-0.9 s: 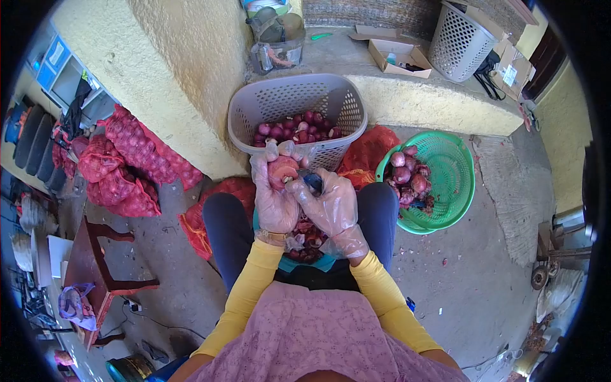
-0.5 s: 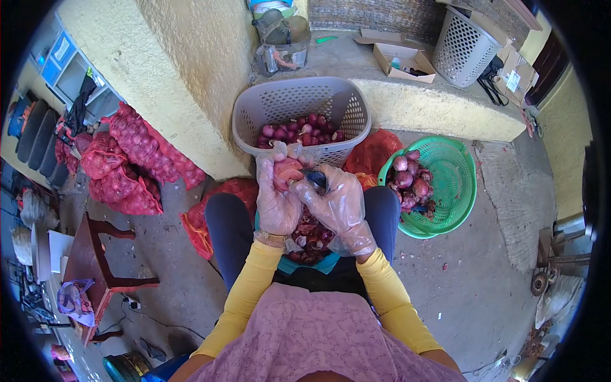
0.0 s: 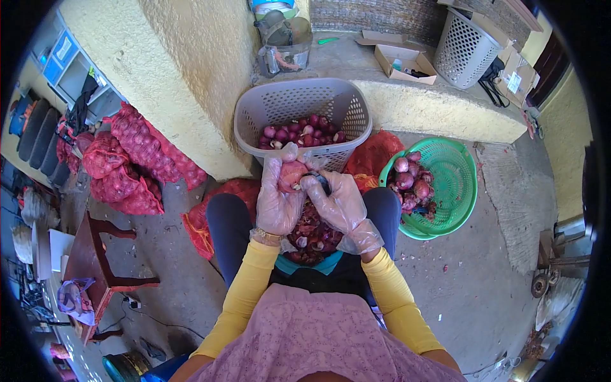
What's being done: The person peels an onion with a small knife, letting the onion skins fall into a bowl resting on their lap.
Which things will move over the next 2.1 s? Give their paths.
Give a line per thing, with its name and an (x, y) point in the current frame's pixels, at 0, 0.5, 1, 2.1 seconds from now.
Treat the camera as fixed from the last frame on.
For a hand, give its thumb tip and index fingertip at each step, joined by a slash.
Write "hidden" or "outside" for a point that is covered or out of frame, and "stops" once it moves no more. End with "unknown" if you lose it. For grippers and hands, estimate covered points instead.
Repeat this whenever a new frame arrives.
left hand: (266, 160)/(289, 153) (267, 158)/(290, 149) (270, 160)/(295, 151) (278, 156)/(303, 152)

